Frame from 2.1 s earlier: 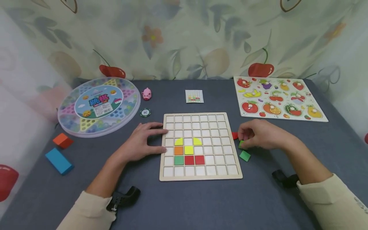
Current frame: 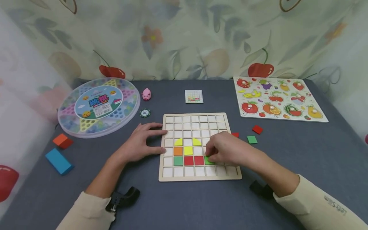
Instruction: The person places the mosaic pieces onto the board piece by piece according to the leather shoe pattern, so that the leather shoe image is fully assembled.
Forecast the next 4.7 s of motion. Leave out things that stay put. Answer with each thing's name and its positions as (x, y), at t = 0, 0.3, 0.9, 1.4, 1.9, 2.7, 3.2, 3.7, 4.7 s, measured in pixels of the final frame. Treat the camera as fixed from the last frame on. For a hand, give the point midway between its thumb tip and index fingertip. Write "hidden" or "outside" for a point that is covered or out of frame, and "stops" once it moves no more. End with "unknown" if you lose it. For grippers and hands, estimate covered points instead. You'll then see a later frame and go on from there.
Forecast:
green square tile: hidden hidden (245, 156) (239, 153) (220, 158) stops
green square tile: (252, 139) (252, 139) (252, 139) (252, 139) (252, 139) (252, 139) (251, 139) (251, 139) (228, 138)
right hand: (207, 158) (215, 154) (239, 158) (236, 152) (218, 155) (216, 159) (225, 150) (244, 140) (224, 137)

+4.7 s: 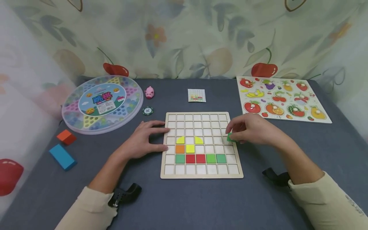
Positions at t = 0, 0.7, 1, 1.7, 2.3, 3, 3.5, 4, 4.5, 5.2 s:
green square tile: (231, 137) (201, 148) stops
red square tile: (260, 128) (260, 128) (260, 128) (260, 128) (259, 129) (259, 129) (249, 116) (226, 128) (211, 147) (210, 149)
right hand: (226, 136) (200, 145) (197, 147) (204, 147) (235, 130) (255, 128) (244, 118) (223, 126) (207, 144) (209, 146)

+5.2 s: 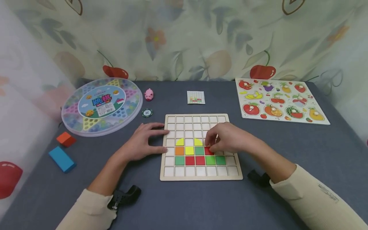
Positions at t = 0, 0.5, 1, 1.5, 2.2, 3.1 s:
red rounded tile: hidden hidden (236, 137) (233, 134) (221, 149) (219, 151)
right hand: (208, 147) (230, 134) (233, 138) (229, 135) (217, 145) (213, 149)

